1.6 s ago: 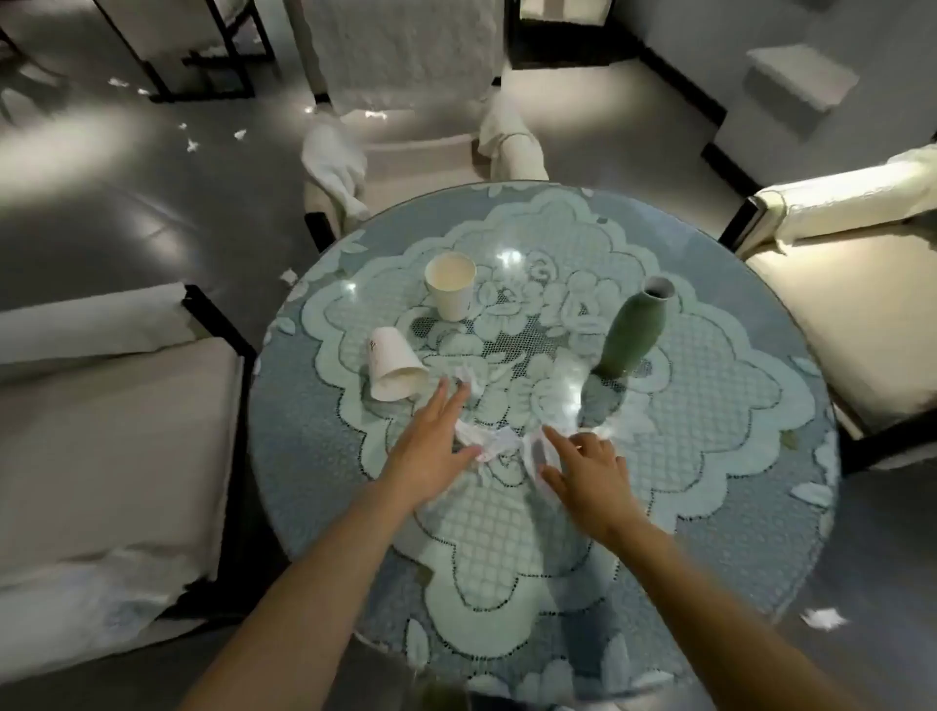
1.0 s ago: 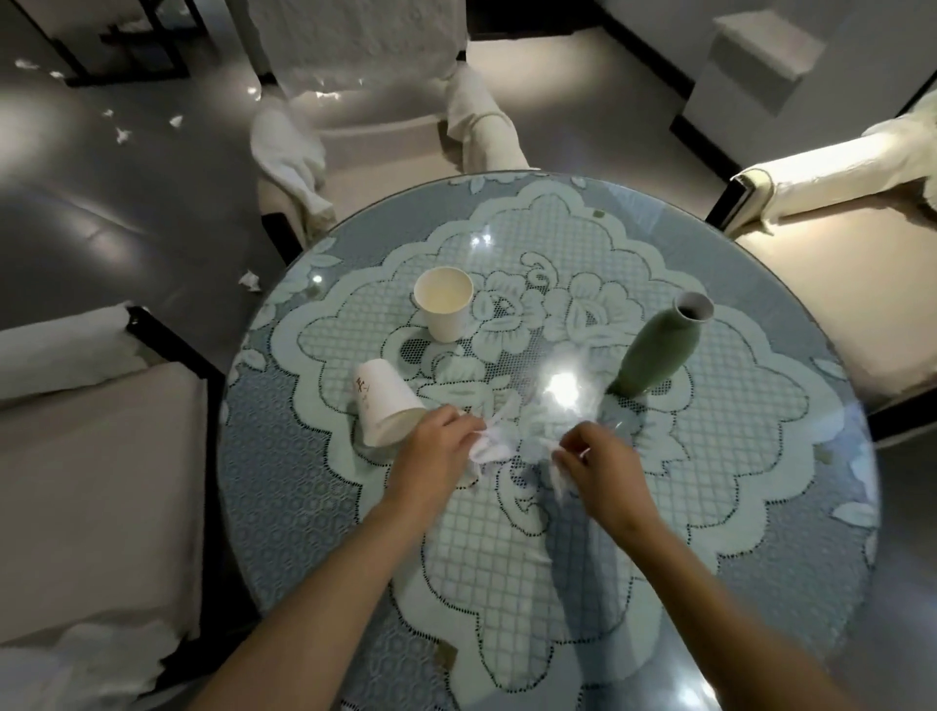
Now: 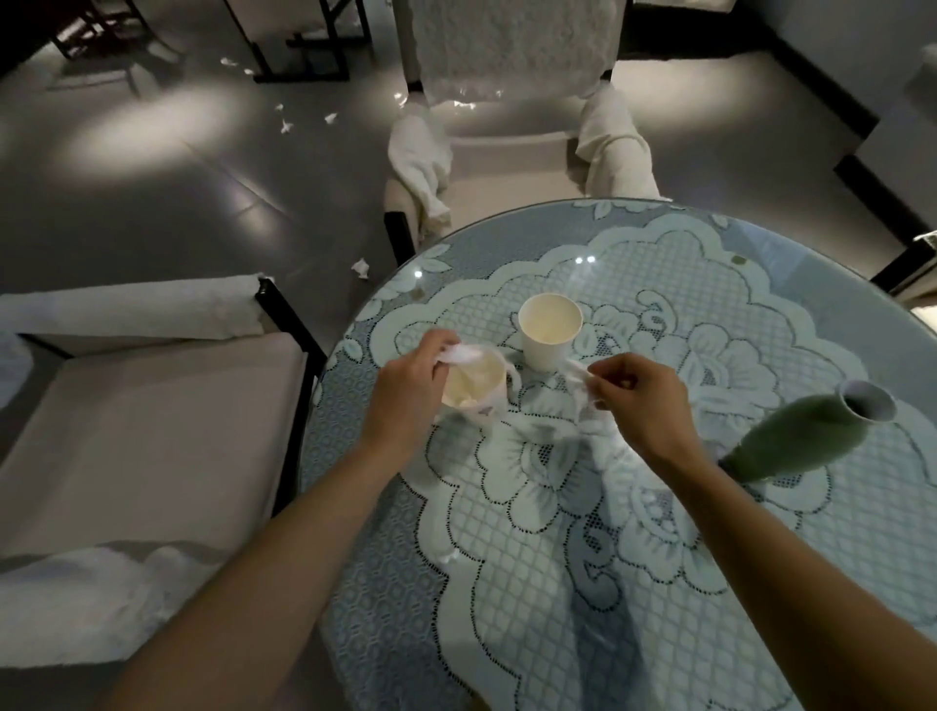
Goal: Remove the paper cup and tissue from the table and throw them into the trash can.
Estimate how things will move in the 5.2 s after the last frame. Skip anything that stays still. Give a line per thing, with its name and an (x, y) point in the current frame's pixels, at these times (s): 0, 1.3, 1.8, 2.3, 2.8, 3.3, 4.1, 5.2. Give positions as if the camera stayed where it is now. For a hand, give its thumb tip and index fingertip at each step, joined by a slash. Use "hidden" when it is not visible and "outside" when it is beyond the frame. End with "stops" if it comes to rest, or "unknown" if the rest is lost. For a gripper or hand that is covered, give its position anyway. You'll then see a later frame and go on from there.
white paper cup with red print: (476, 387) (458, 367) (456, 225) (459, 196) (399, 82) outside outside outside
white paper cup: (549, 330) (543, 316) (553, 246) (537, 229) (426, 85) outside outside outside
crumpled white tissue: (466, 359) (452, 369) (441, 216) (442, 182) (382, 65) outside outside outside
left hand: (442, 363)/(452, 344) (478, 385)/(445, 338) (462, 237)/(447, 178) (455, 200)/(462, 138) (391, 76)/(395, 42) outside outside outside
right hand: (591, 375)/(587, 374) (512, 335)/(557, 285) (507, 245)/(596, 188) (485, 220)/(586, 174) (396, 86)/(442, 51) outside outside outside

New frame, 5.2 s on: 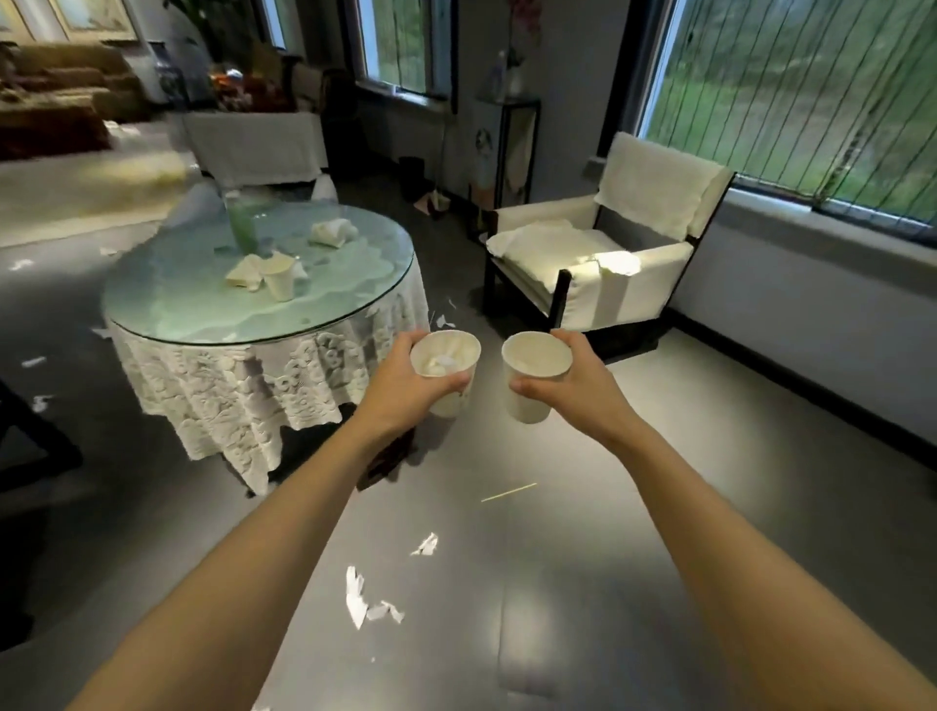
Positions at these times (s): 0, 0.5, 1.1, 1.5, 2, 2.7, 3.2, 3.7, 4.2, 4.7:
white paper cup with red print: (447, 368) (488, 203) (455, 138) (441, 119) (410, 103) (387, 90) (386, 88) (398, 118) (409, 163) hidden
white paper cup: (534, 372) (532, 201) (482, 144) (466, 119) (430, 109) (400, 88) (402, 91) (409, 121) (415, 166) hidden
crumpled white tissue: (444, 362) (486, 200) (453, 136) (440, 117) (410, 101) (386, 90) (386, 88) (398, 119) (409, 163) hidden
left hand: (471, 371)/(436, 330) (502, 201)/(479, 185) (464, 137)/(447, 128) (448, 119)/(435, 112) (417, 99)/(406, 101) (391, 90)/(384, 86) (389, 88)/(385, 85) (399, 118)/(399, 118) (409, 163)/(410, 161) (408, 116)/(410, 115)
right hand: (509, 380)/(542, 329) (521, 203)/(533, 182) (475, 144)/(483, 133) (461, 118)/(468, 110) (425, 108)/(430, 103) (395, 87)/(402, 83) (398, 91)/(405, 89) (405, 123)/(411, 120) (411, 166)/(422, 164) (410, 117)/(420, 118)

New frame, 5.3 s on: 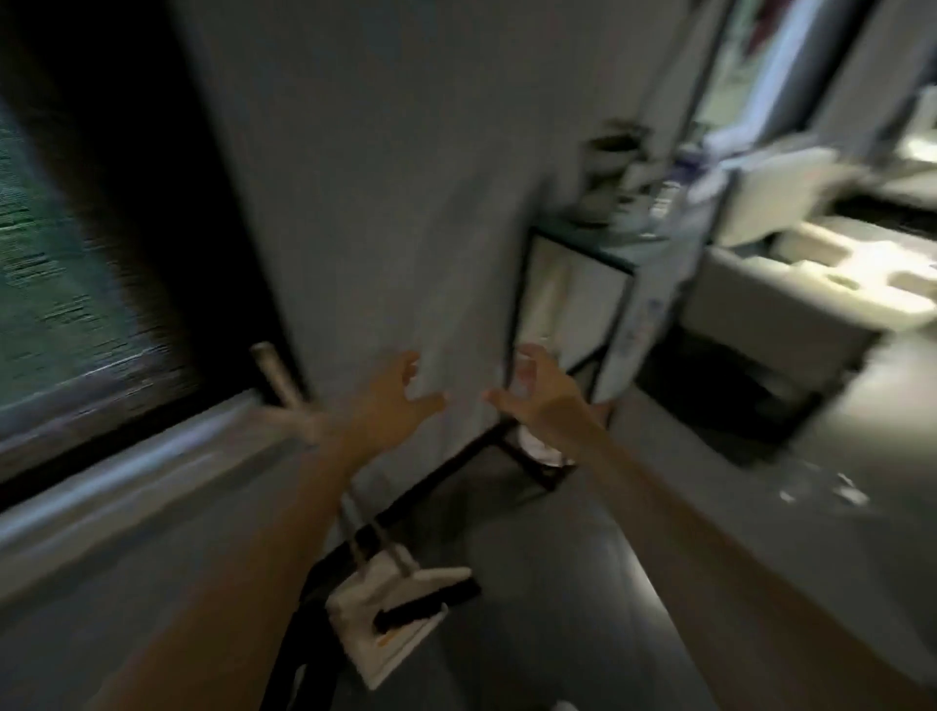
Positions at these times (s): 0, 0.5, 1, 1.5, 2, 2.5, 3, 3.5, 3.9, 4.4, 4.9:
left hand: (447, 393)/(416, 354) outside outside outside outside outside outside outside outside outside outside
right hand: (484, 395)/(507, 356) outside outside outside outside outside outside outside outside outside outside

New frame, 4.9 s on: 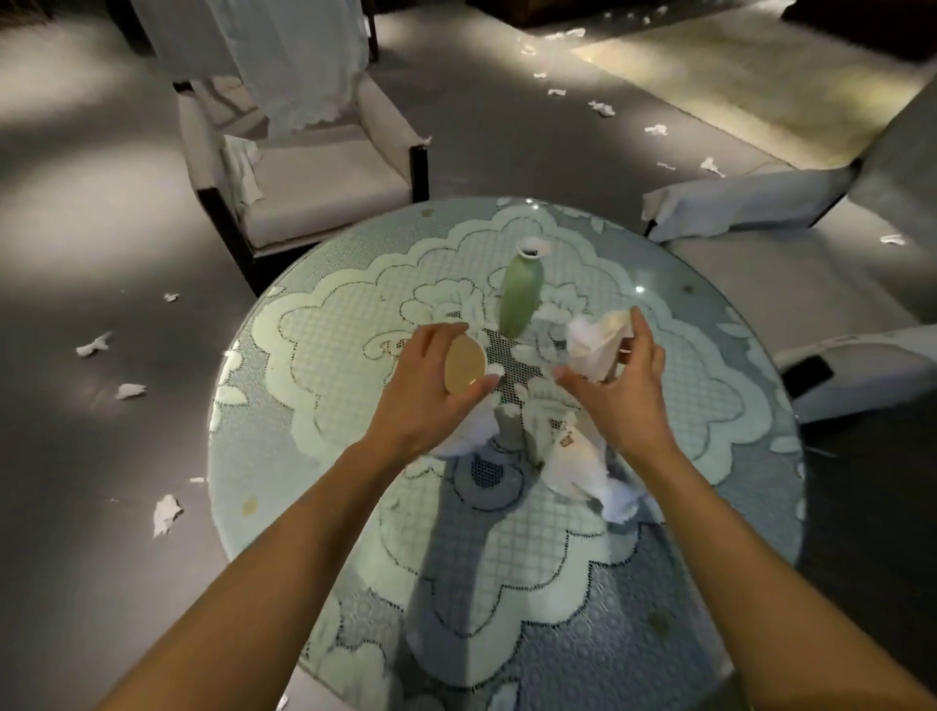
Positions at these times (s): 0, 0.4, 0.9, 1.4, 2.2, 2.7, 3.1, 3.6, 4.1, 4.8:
cream paper cup: (463, 367) (527, 445) (517, 466) (517, 466) (517, 466) (517, 466) (516, 487) (515, 467) (502, 457) (521, 452)
crushed paper cup: (600, 344) (666, 419) (657, 415) stops
white paper cup with printed logo: (575, 453) (575, 453) (575, 453) (575, 453) (575, 453) (575, 453) (579, 452) (573, 463) (572, 486) (588, 477)
large white tissue: (468, 428) (468, 428) (459, 398) (451, 379) (511, 458) (501, 453) (525, 453) (505, 451) (498, 443) (517, 440)
crumpled white napkin: (615, 497) (615, 497) (615, 497) (615, 497) (615, 497) (615, 497) (600, 471) (581, 440) (577, 445) (604, 480)
left hand: (496, 371)/(466, 316) (554, 463)/(526, 397) (466, 408)/(446, 370) (420, 387)/(438, 371) (485, 385)/(508, 413) (462, 356)/(484, 392) (538, 468)/(511, 471) (535, 493)/(513, 421) (517, 481)/(494, 393) (556, 485)/(516, 396)
right hand: (551, 368)/(629, 305) (622, 451)/(683, 390) (610, 449)/(664, 384) (647, 423)/(708, 367) (609, 403)/(653, 352) (602, 451)/(617, 408) (582, 465)/(598, 419) (586, 441)/(580, 422) (588, 421)/(602, 412) (598, 432)/(599, 430)

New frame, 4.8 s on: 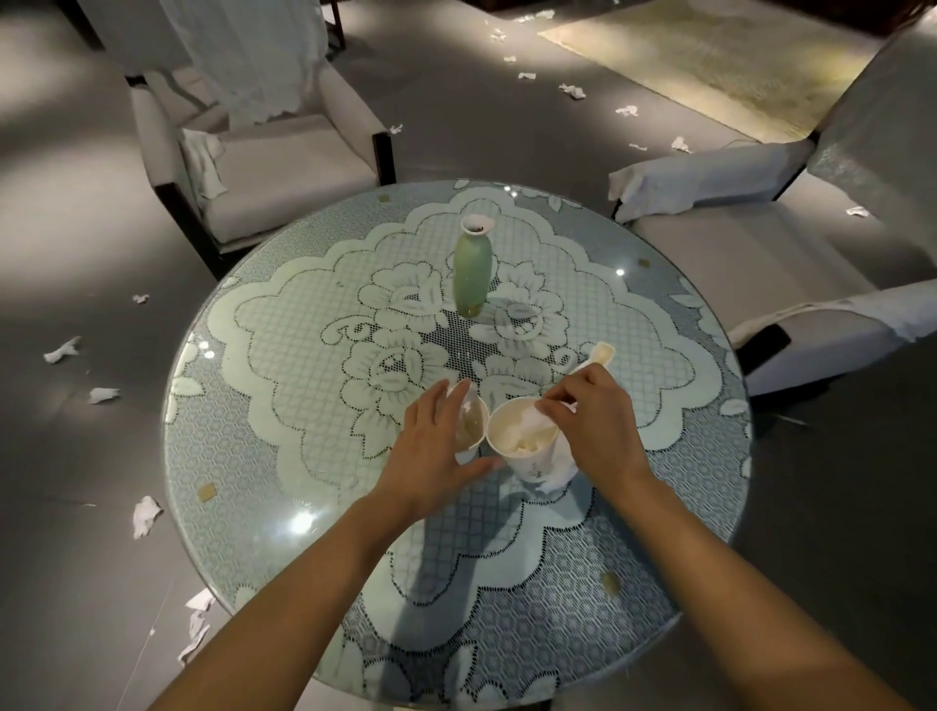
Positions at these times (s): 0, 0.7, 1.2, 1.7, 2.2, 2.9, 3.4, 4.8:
cream paper cup: (467, 424) (470, 430) (466, 430) (472, 426) (492, 419) (498, 423) (736, 401) outside
crushed paper cup: (594, 362) (594, 362) (594, 362) (594, 362) (594, 362) (577, 382) (929, 403) outside
white paper cup with printed logo: (524, 438) (524, 438) (524, 438) (524, 438) (535, 439) (550, 445) (835, 445) outside
large white tissue: (466, 413) (467, 417) (463, 419) (469, 415) (488, 409) (493, 414) (720, 388) outside
crumpled white napkin: (550, 447) (581, 431) (522, 424) (523, 434) (533, 424) (546, 439) (819, 432) outside
left hand: (502, 454)/(462, 370) (491, 450)/(459, 374) (486, 449)/(454, 372) (492, 448)/(460, 370) (512, 439)/(479, 368) (519, 450)/(488, 372) (755, 437)/(732, 344) outside
right hand: (542, 401)/(545, 399) (580, 380)/(579, 377) (523, 414)/(527, 424) (556, 402)/(568, 372) (539, 414)/(534, 393) (525, 461)/(524, 405) (793, 446)/(815, 433) outside

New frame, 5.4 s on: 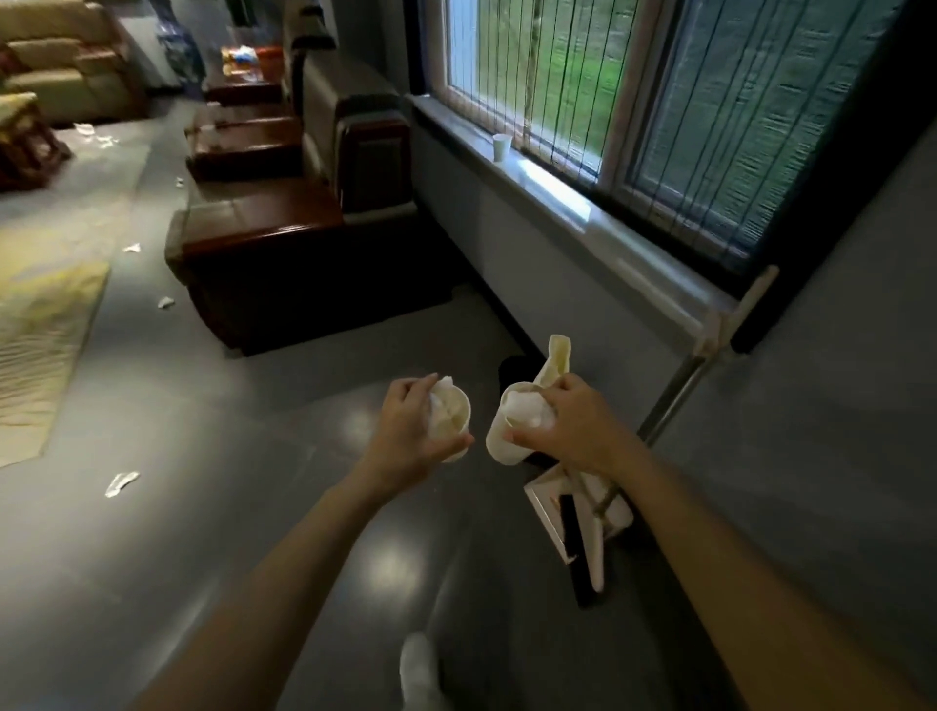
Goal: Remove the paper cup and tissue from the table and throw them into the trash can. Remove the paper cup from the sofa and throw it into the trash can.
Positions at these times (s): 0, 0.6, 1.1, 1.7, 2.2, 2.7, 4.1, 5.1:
cream paper cup: (448, 418) (523, 293) (532, 348) (524, 367) hidden hidden hidden hidden
crushed paper cup: (553, 364) (575, 278) (568, 338) hidden hidden hidden hidden hidden
white paper cup with printed logo: (520, 421) (548, 310) (547, 364) (531, 386) hidden hidden hidden hidden
large white tissue: (444, 405) (523, 289) (532, 345) (524, 366) hidden hidden hidden hidden
crumpled white napkin: (527, 408) (554, 306) (550, 362) (532, 384) hidden hidden hidden hidden
left hand: (470, 435)/(438, 369) (532, 302)/(526, 276) (537, 354)/(533, 335) (531, 368)/(528, 353) (490, 249)/(487, 234) (224, 117)/(192, 94) outside (142, 82)/(145, 82)
right hand: (505, 429)/(510, 388) (538, 300)/(551, 292) (537, 358)/(548, 354) (520, 383)/(536, 370) (498, 253)/(509, 245) (241, 113)/(246, 96) (16, 83)/(36, 81) (173, 107)/(191, 103)

